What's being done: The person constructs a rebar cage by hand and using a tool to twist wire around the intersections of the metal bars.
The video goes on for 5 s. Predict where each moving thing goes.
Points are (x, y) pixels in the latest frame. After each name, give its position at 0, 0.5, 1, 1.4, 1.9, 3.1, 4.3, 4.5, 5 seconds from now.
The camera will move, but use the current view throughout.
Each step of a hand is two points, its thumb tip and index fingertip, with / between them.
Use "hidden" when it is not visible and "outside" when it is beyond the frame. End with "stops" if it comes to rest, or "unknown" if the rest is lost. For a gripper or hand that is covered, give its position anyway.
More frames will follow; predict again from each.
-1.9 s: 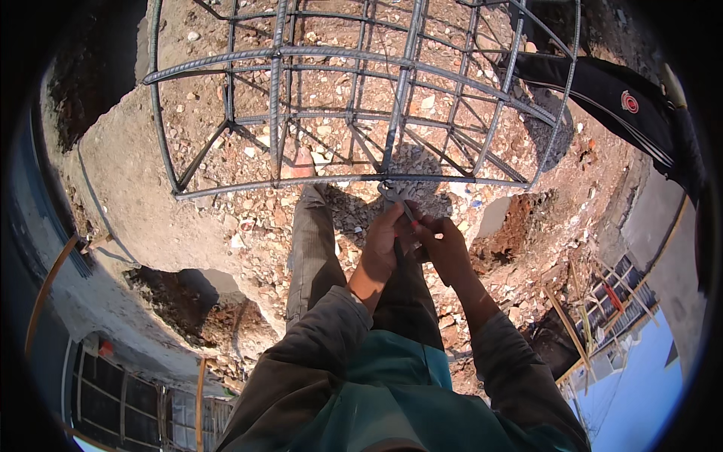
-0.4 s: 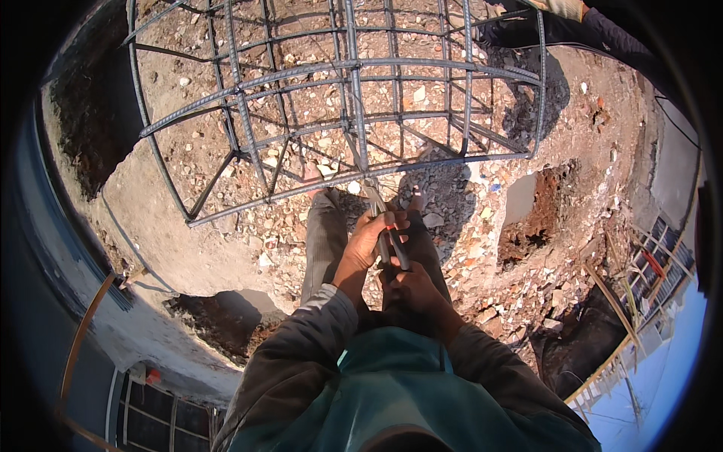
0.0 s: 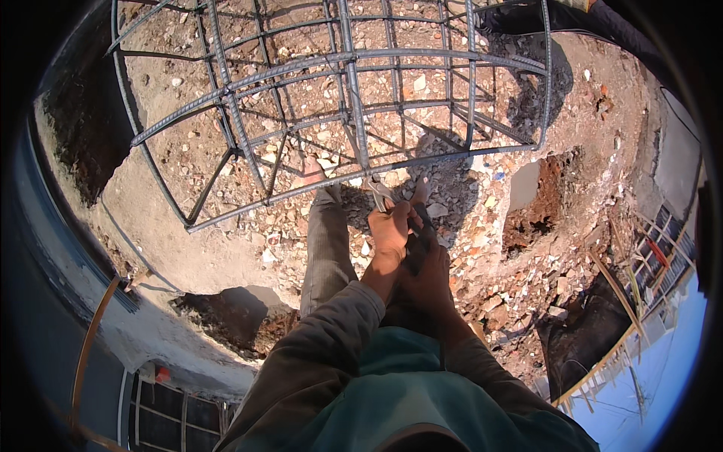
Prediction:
long pincers with black and red handles: (395, 220) (388, 225) (389, 227) (393, 221) (392, 215) (388, 228) (441, 208) (491, 176) (456, 143)
length of thin tie wire: hidden hidden hidden hidden hidden hidden (391, 186) (318, 182) hidden
left hand: (407, 204)/(409, 209) (392, 210)/(395, 218) (398, 208)/(405, 208) (401, 208)/(405, 213) (384, 201)/(402, 196) (391, 210)/(396, 214) (398, 206)/(397, 195) (329, 190)/(322, 178) (314, 47)/(281, 22)
right hand: (408, 266)/(423, 244) (399, 278)/(388, 273) (399, 275)/(393, 264) (421, 254)/(400, 261) (423, 245)/(425, 238) (403, 269)/(395, 268) (434, 225)/(432, 210) (477, 188)/(478, 168) (453, 165)/(459, 164)

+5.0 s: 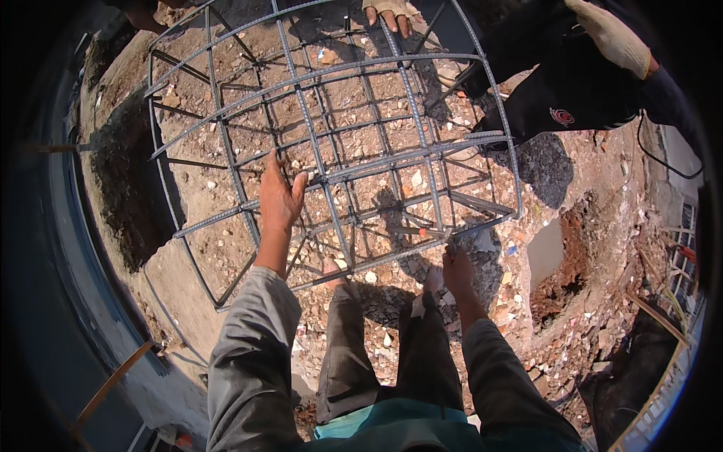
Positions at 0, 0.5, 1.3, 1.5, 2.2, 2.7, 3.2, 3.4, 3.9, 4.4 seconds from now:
length of thin tie wire: hidden hidden hidden hidden outside (424, 442) (424, 446) outside outside outside
left hand: (301, 173)/(274, 154) (283, 276)/(287, 271) outside (336, 433)/(334, 432) outside/(309, 447) outside/(382, 445) outside/(422, 445) outside outside/(412, 451) outside
right hand: (445, 252)/(452, 251) (442, 273)/(440, 261) (556, 262)/(544, 262) (582, 291)/(572, 280) (475, 410)/(466, 396) (475, 422)/(461, 411) (440, 442)/(430, 433) (427, 450)/(428, 439) outside outside

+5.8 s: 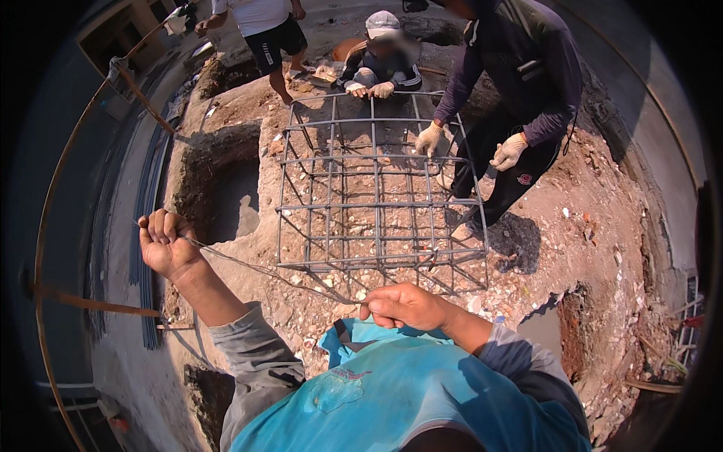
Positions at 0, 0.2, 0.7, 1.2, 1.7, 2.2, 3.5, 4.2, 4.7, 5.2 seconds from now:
long pincers with black and red handles: (429, 258) (429, 258) (429, 258) (429, 258) (429, 258) (426, 262) (359, 252) stops
length of thin tie wire: (271, 275) (262, 266) (237, 267) (249, 268) (253, 324) (254, 327) (376, 276) (435, 273) (430, 265) (443, 269)
left hand: (140, 221)/(142, 224) (136, 204)/(137, 207) (134, 188)/(135, 191) (171, 198)/(170, 201) (171, 282)/(175, 277) (235, 324)/(236, 323) (370, 275)/(371, 274) (420, 265)/(423, 266) (407, 252)/(408, 246) (424, 267)/(419, 261)
right hand: (371, 304)/(363, 322) (361, 303)/(353, 323) (324, 317)/(340, 329) (309, 315)/(326, 329) (424, 282)/(429, 280) (426, 272)/(431, 276) (384, 292)/(381, 285) (451, 283)/(442, 273) (455, 290)/(451, 285) (469, 281)/(465, 275)

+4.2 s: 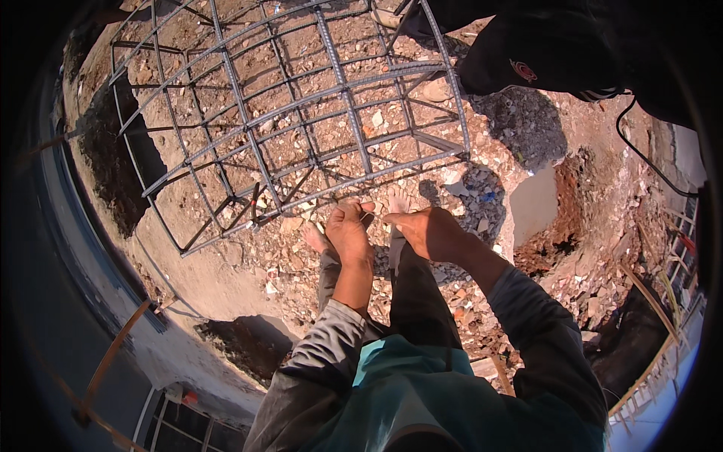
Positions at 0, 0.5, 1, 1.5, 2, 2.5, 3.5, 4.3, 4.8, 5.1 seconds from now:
length of thin tie wire: (378, 215) (373, 180) (396, 185) (370, 176) (377, 182) (379, 187) (384, 196) (385, 181) (381, 182) (382, 175)
left hand: (352, 201)/(356, 201) (326, 178)/(325, 167) (363, 186)/(356, 172) (360, 199)/(344, 178) (364, 190)/(370, 195) (373, 196)/(380, 198) (379, 196)/(387, 191) (381, 191)/(389, 185) (377, 195)/(386, 195) (397, 181)/(406, 184)
right hand: (406, 234)/(388, 217) (421, 204)/(414, 195) (439, 207)/(432, 194) (389, 164)/(382, 167) (382, 170)/(385, 169) (387, 165)/(388, 163) (399, 218)/(392, 203) (389, 184)/(395, 185) (395, 182)/(398, 181) (400, 181)/(403, 183)

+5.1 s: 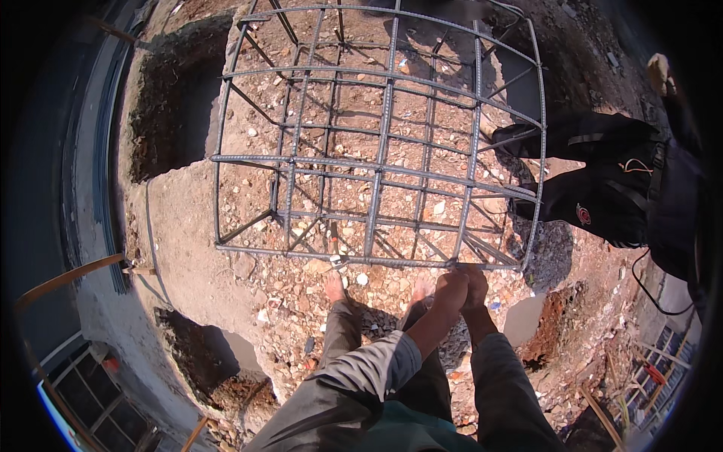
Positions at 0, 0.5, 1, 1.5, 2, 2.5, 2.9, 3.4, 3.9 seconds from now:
long pincers with black and red handles: (334, 243) (334, 243) (334, 243) (334, 243) (334, 243) (313, 246) (346, 252) (272, 336) (437, 380)
left hand: (472, 277)/(478, 283) (274, 348)/(275, 345) (272, 378)/(270, 372) (293, 270)/(282, 252) (342, 273)/(328, 247) (339, 267)/(325, 251) (357, 251)/(343, 252) (282, 317)/(268, 305) outside
right hand: (465, 276)/(464, 279) (451, 266)/(449, 271) (450, 269)/(457, 267) (456, 255)/(448, 264) (458, 263)/(451, 272) (459, 382)/(461, 382) (441, 385)/(445, 383) (401, 374)/(434, 345) (414, 389)/(419, 375)

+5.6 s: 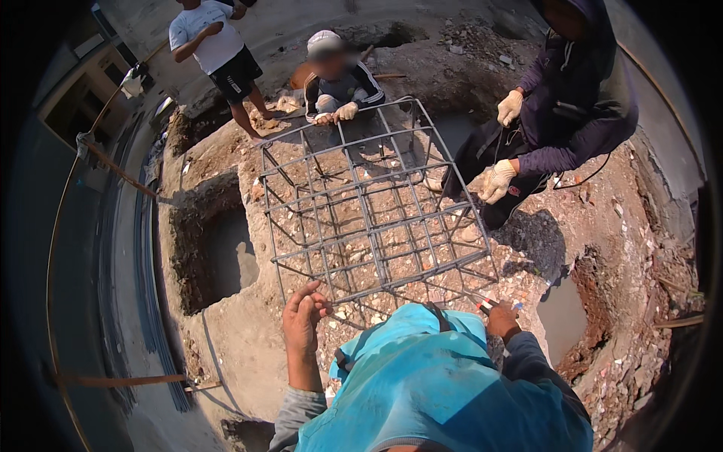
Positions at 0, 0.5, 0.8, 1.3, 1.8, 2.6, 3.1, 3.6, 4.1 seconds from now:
long pincers with black and red handles: (481, 302) (474, 275) (473, 271) (467, 283) (465, 278) (470, 279) (450, 298) (469, 292) (469, 288)
length of thin tie wire: hidden hidden (433, 270) (438, 283) (438, 280) (450, 274) (438, 283) (441, 274) (441, 274)
left hand: (308, 294)/(315, 283) (368, 303)/(368, 300) (420, 287)/(417, 269) (431, 290)/(438, 295) (434, 289)/(442, 291) (457, 288)/(463, 287) (437, 288)/(443, 295) (460, 279)/(462, 281) (460, 282)/(462, 278)
right hand: (490, 322)/(493, 315) (486, 286)/(488, 277) (487, 275)/(489, 266) (476, 297)/(478, 286) (473, 290)/(475, 279) (487, 285)/(480, 278) (456, 312)/(454, 310) (478, 295)/(480, 297) (478, 287)/(482, 280)

